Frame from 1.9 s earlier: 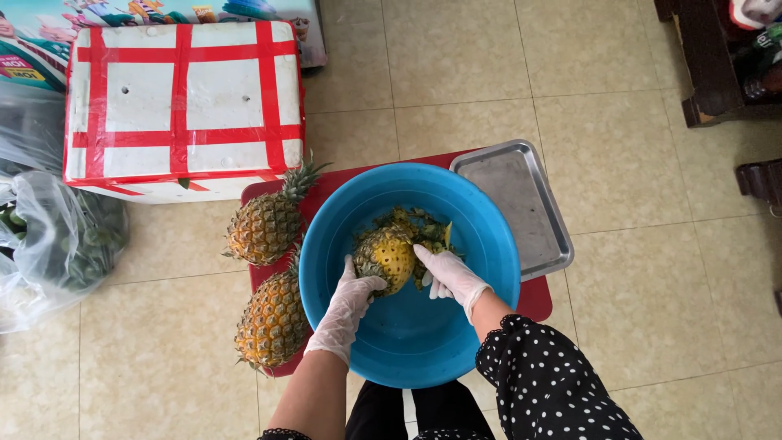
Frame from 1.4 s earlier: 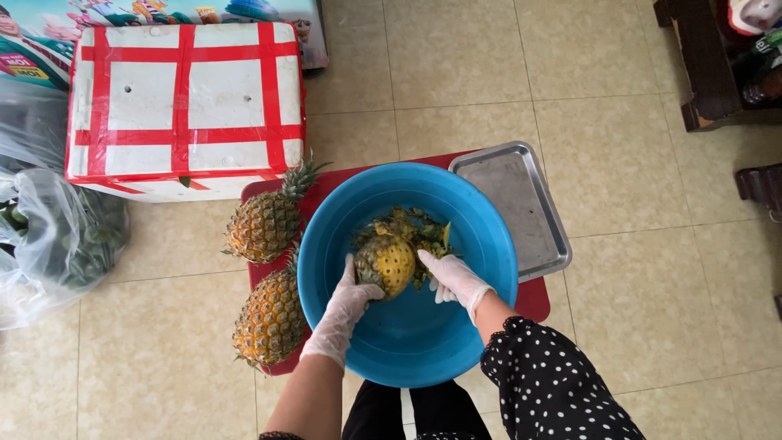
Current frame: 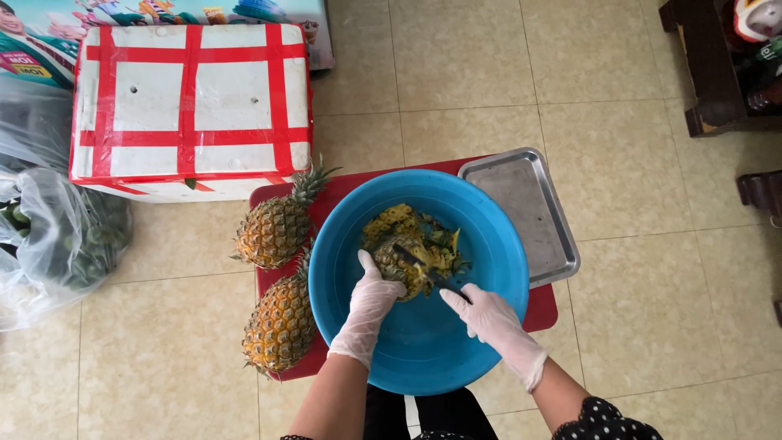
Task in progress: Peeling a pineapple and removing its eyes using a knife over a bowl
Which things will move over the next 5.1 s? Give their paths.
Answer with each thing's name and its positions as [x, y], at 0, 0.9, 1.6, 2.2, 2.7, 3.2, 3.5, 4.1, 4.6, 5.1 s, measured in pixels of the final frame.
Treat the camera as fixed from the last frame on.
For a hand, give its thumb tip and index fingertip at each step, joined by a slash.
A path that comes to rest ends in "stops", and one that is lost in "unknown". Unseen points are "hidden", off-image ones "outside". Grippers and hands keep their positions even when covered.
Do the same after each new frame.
knife with dark blade and wooden handle: [437, 279] [431, 272] [441, 273] [433, 264] [432, 263] [441, 295] [444, 290] [436, 254] [432, 267] [434, 267]
left hand: [402, 294]/[359, 254] [398, 288]/[364, 252] [395, 294]/[362, 256] [394, 301]/[363, 258] [387, 310]/[361, 263] [396, 288]/[357, 258] stops
right hand: [443, 284]/[458, 311] [433, 277]/[459, 300] [439, 274]/[458, 290] [433, 264]/[444, 298] [433, 259]/[436, 298] [441, 305]/[465, 319] [439, 302]/[470, 306] [438, 256]/[450, 287] [432, 273]/[455, 287] [433, 268]/[453, 290]

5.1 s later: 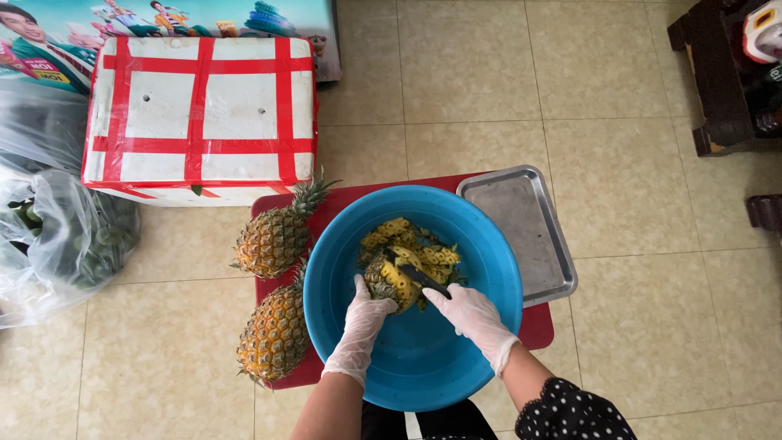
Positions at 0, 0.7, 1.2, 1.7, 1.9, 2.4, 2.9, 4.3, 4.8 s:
knife with dark blade and wooden handle: [428, 282] [422, 272] [425, 273] [442, 295] [437, 309] [423, 285] [438, 282] [422, 284] [415, 274]
left hand: [394, 302]/[356, 274] [387, 311]/[352, 277] [381, 320]/[352, 277] [384, 313]/[358, 262] [398, 308]/[360, 265] [393, 302]/[363, 262] [397, 308]/[367, 266] [391, 312]/[365, 268] [391, 314]/[366, 266]
right hand: [426, 284]/[446, 305] [423, 266]/[434, 305] [427, 271]/[433, 313] [444, 290]/[445, 326] [438, 323]/[463, 326] [422, 289]/[448, 307] [439, 279]/[442, 316] [429, 286]/[441, 313] [421, 278]/[438, 297]

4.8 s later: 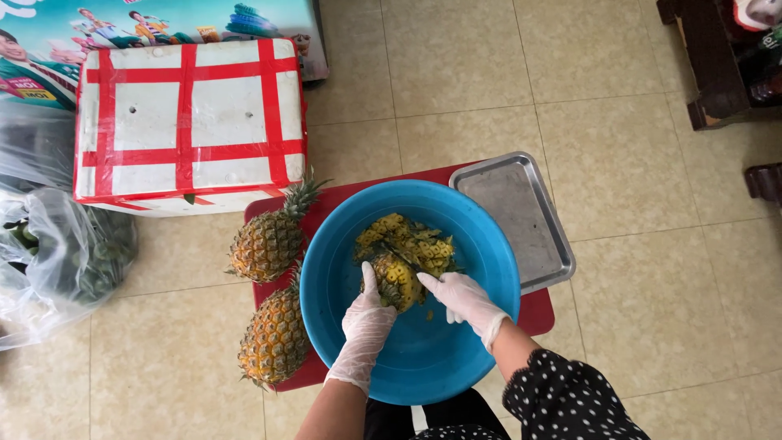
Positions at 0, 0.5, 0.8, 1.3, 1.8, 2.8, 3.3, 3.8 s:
knife with dark blade and wooden handle: [414, 270] [422, 275] [422, 277] [416, 267] [429, 295] [429, 292] [429, 294] [413, 265]
left hand: [392, 312]/[364, 266] [390, 317]/[364, 271] [387, 322]/[359, 272] [383, 333]/[358, 282] [381, 319]/[349, 275] [394, 291]/[359, 293] [387, 288]/[340, 273] [396, 291]/[353, 269]
right hand: [420, 274]/[439, 292] [428, 278]/[447, 300] [425, 276]/[442, 313] [418, 268]/[431, 307] [432, 304]/[457, 321] [432, 292]/[454, 313] [427, 304]/[457, 309] [408, 267]/[431, 279]

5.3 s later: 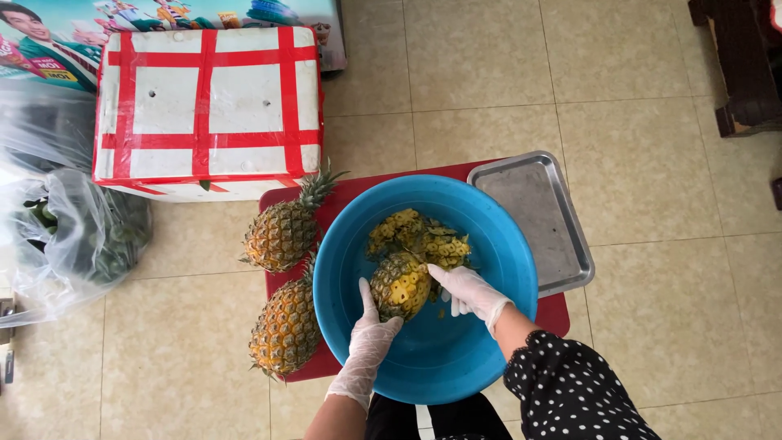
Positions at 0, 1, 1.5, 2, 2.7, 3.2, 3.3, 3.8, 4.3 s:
knife with dark blade and wooden handle: [425, 264] [427, 272] [428, 266] [446, 293] [426, 261] [435, 294] [431, 285] [444, 287] [432, 276]
left hand: [400, 320]/[359, 279] [402, 287]/[358, 275] [400, 301]/[358, 276] [404, 303]/[365, 259] [405, 301]/[372, 264] [408, 302]/[369, 266] [409, 304]/[371, 267] [408, 298]/[370, 264] [404, 307]/[366, 274]
right hand: [429, 266]/[443, 301] [425, 273]/[446, 285] [431, 264]/[447, 288] [455, 295]/[465, 319] [433, 262]/[444, 294] [436, 296]/[462, 317] [429, 286]/[453, 307] [442, 288]/[465, 308] [431, 278]/[450, 304]

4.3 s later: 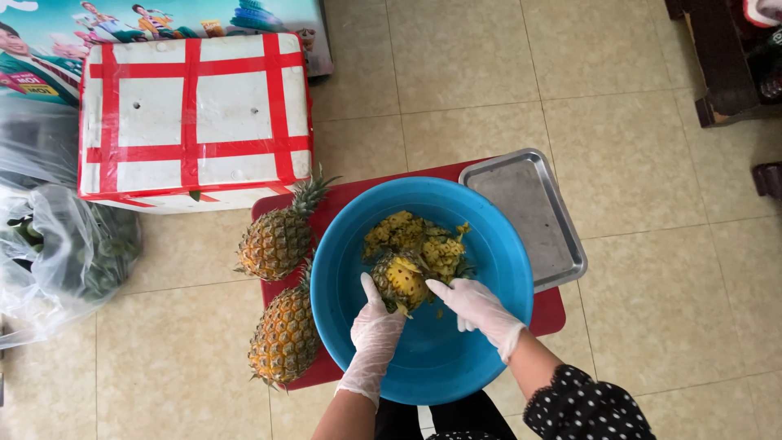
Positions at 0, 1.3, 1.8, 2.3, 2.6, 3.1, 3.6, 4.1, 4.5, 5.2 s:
partly peeled pineapple: [400, 282] [396, 277] [395, 279] [394, 280] [395, 274] [395, 280] [396, 273] [394, 272] stops
knife with dark blade and wooden handle: [428, 275] [437, 306] [422, 280] [436, 269] [435, 301] [436, 264] [460, 331] [448, 305] [434, 292] [437, 300]
left hand: [401, 307]/[362, 276] [403, 299]/[357, 281] [399, 302]/[356, 282] [393, 309]/[354, 285] [395, 303]/[352, 280] [396, 310]/[352, 283] [406, 296]/[355, 279] [397, 291]/[354, 277] [396, 292]/[355, 280] [393, 284]/[367, 279]
right hand: [427, 277]/[446, 302] [439, 314]/[467, 326] [427, 284]/[448, 297] [434, 267]/[440, 302] [438, 314]/[467, 324] [435, 259]/[442, 296] [469, 319]/[468, 377] [450, 311]/[458, 338] [433, 296]/[455, 317] [436, 308]/[457, 326]

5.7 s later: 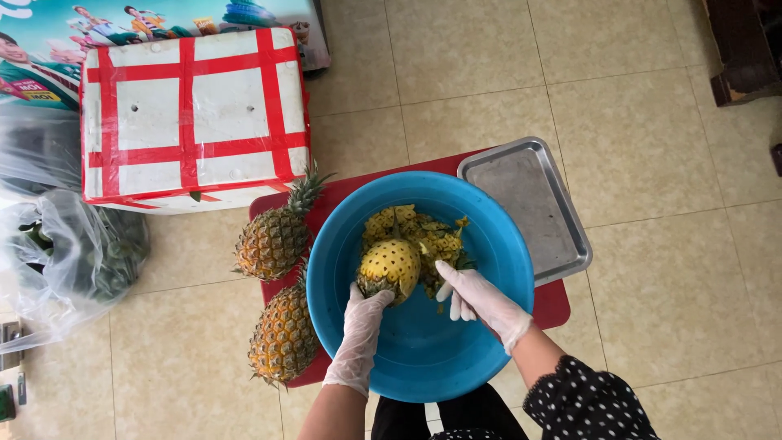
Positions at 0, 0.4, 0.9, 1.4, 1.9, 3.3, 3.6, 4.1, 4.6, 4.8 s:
partly peeled pineapple: [389, 271] [388, 270] [396, 277] [405, 271] [406, 267] [405, 270] [405, 270] [404, 272] stops
knife with dark blade and wooden handle: [440, 268] [467, 321] [470, 294] [448, 312] [449, 296] [434, 281] [435, 289] [437, 287] [430, 271] [440, 281]
left hand: [390, 293]/[359, 280] [391, 286]/[364, 279] [400, 302]/[371, 285] [408, 300]/[364, 264] [397, 300]/[368, 261] [396, 301]/[367, 260] [398, 299]/[366, 260] [398, 301]/[367, 261] stops
right hand: [438, 262]/[436, 305] [476, 316]/[461, 371] [477, 291]/[454, 332] [448, 328]/[477, 329] [446, 305]/[479, 311] [437, 286]/[457, 311] [433, 294]/[463, 307] [439, 288]/[461, 303] [430, 274]/[453, 283] [439, 280]/[463, 294]

